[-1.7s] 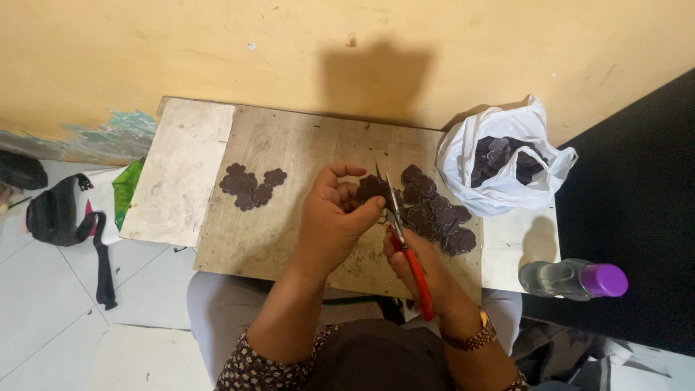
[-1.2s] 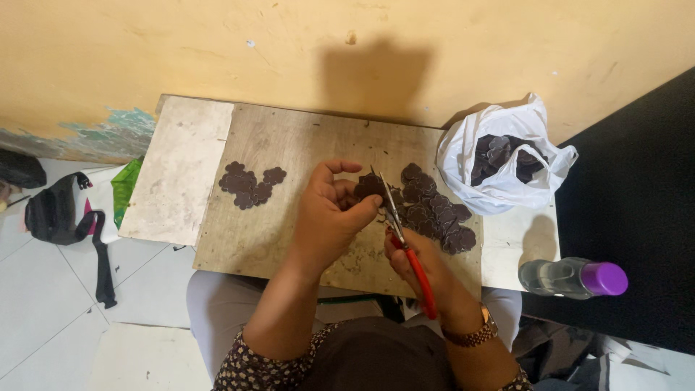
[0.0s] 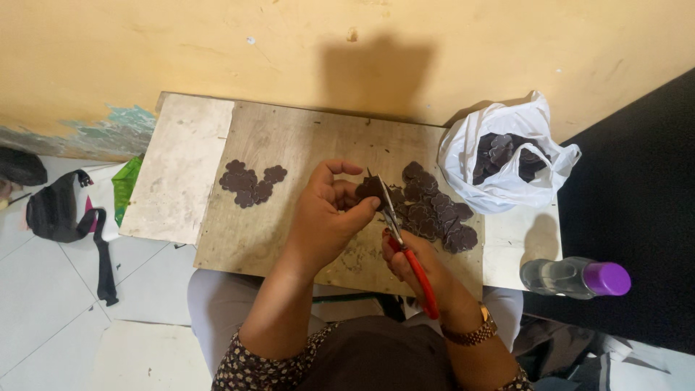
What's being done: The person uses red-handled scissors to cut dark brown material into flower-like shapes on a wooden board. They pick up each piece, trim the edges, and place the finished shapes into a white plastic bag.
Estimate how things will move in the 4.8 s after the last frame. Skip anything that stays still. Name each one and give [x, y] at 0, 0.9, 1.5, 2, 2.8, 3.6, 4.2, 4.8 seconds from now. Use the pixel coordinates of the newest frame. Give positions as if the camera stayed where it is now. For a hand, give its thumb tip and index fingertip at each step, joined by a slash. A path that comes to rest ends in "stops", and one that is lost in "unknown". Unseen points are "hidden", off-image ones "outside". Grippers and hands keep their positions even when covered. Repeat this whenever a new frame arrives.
left hand: [374, 200]/[360, 172] [379, 202]/[376, 189] [381, 204]/[383, 194] [380, 206]/[374, 188] [378, 202]/[376, 192] [381, 206]/[378, 197] [382, 203]/[386, 197] [380, 210]/[371, 194]
right hand: [395, 255]/[391, 263] [396, 262]/[383, 256] [395, 265]/[381, 252] [397, 265]/[390, 258] [399, 269]/[382, 254] [399, 261]/[390, 258] [395, 263]/[386, 249] [402, 268]/[393, 263]

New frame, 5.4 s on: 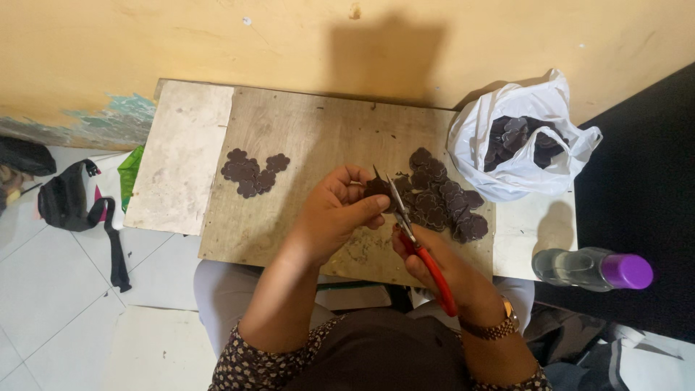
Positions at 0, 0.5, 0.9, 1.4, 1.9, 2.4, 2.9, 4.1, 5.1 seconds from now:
red-handled scissors: [413, 240] [412, 236] [419, 237] [423, 237] [419, 238] [421, 238] [418, 237] [420, 230] [421, 228]
dark brown flower-shaped piece: [379, 193] [382, 192] [394, 191] [403, 204] [397, 203] [398, 199] [395, 200] [403, 200] [389, 200]
left hand: [379, 199]/[376, 184] [387, 200]/[379, 186] [391, 198]/[389, 193] [407, 212]/[404, 208] [401, 206]/[400, 200] [396, 199]/[399, 191] [392, 199]/[396, 192] [399, 199]/[398, 193] [385, 197]/[387, 192]
right hand: [408, 260]/[401, 258] [407, 257]/[398, 249] [415, 258]/[392, 228] [423, 263]/[395, 240] [416, 258]/[396, 245] [424, 263]/[394, 242] [418, 258]/[397, 250] [412, 244]/[402, 247] [408, 234]/[403, 243]

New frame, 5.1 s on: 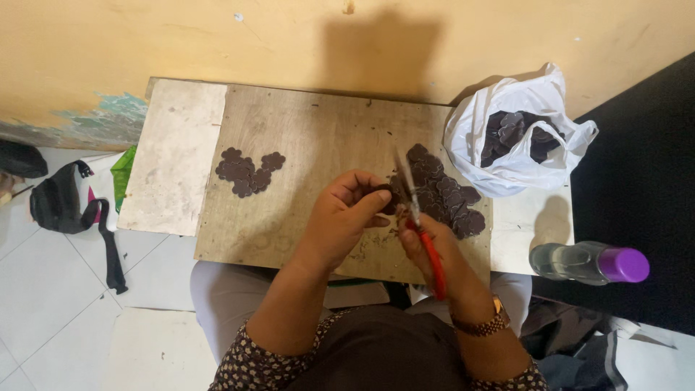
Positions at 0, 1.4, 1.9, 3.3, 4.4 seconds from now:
red-handled scissors: [418, 225] [438, 215] [438, 211] [407, 227] [407, 228]
dark brown flower-shaped piece: [386, 198] [401, 212] [395, 185] [388, 173] [384, 175]
left hand: [382, 195]/[384, 190] [401, 227]/[397, 195] [390, 199]/[392, 195] [385, 188]/[391, 186] [381, 186]/[388, 185]
right hand: [405, 231]/[401, 240] [413, 225]/[410, 217] [409, 219]/[408, 218] [400, 235]/[386, 237] [400, 238]/[388, 243]

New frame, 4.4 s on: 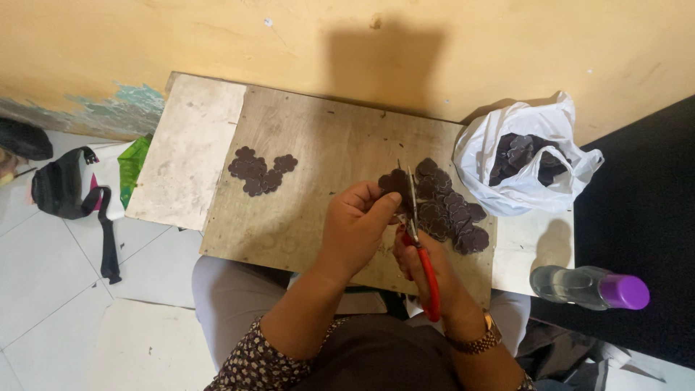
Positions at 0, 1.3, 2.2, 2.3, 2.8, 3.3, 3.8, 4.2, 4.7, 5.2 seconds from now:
dark brown flower-shaped piece: [395, 186] [390, 195] [397, 199] [398, 197] [398, 201] stops
left hand: [393, 196]/[399, 196] [391, 200]/[392, 194] [397, 207]/[398, 202] stops
right hand: [407, 248]/[394, 253] [402, 256]/[393, 257] [407, 258]/[388, 257] [407, 258]/[387, 256] [406, 266]/[386, 240] [415, 265]/[389, 253] [416, 269]/[392, 256] [418, 271]/[393, 248] [412, 259]/[398, 254] [420, 270]/[394, 256]

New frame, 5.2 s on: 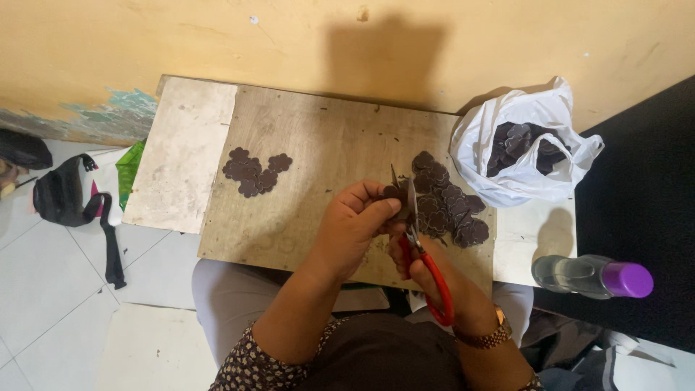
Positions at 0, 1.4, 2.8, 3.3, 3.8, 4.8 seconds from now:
dark brown flower-shaped piece: [395, 199] [397, 198] [394, 199] [385, 211] [384, 209] [375, 195]
right hand: [418, 265]/[392, 252] [410, 249]/[393, 250] [409, 245]/[399, 253] [404, 260]/[396, 256] [403, 258]/[394, 256] [400, 255]/[400, 260]

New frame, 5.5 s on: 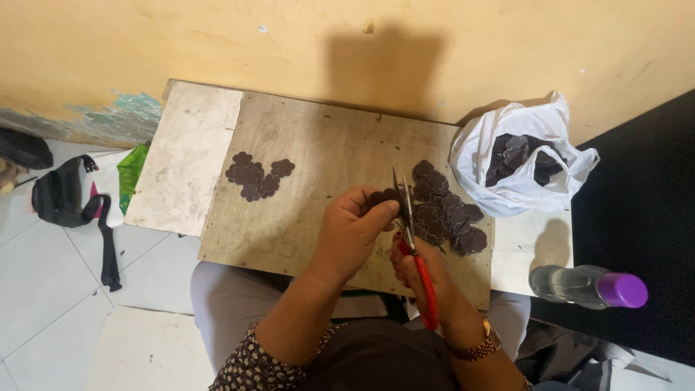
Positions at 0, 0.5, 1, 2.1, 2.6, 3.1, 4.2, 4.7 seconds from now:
right hand: [403, 255]/[392, 259] [398, 256]/[391, 264] [401, 262]/[390, 256] [398, 254]/[389, 263] [400, 257]/[390, 257] [400, 254]/[393, 262] [408, 274]/[382, 265] [405, 269]/[387, 263]

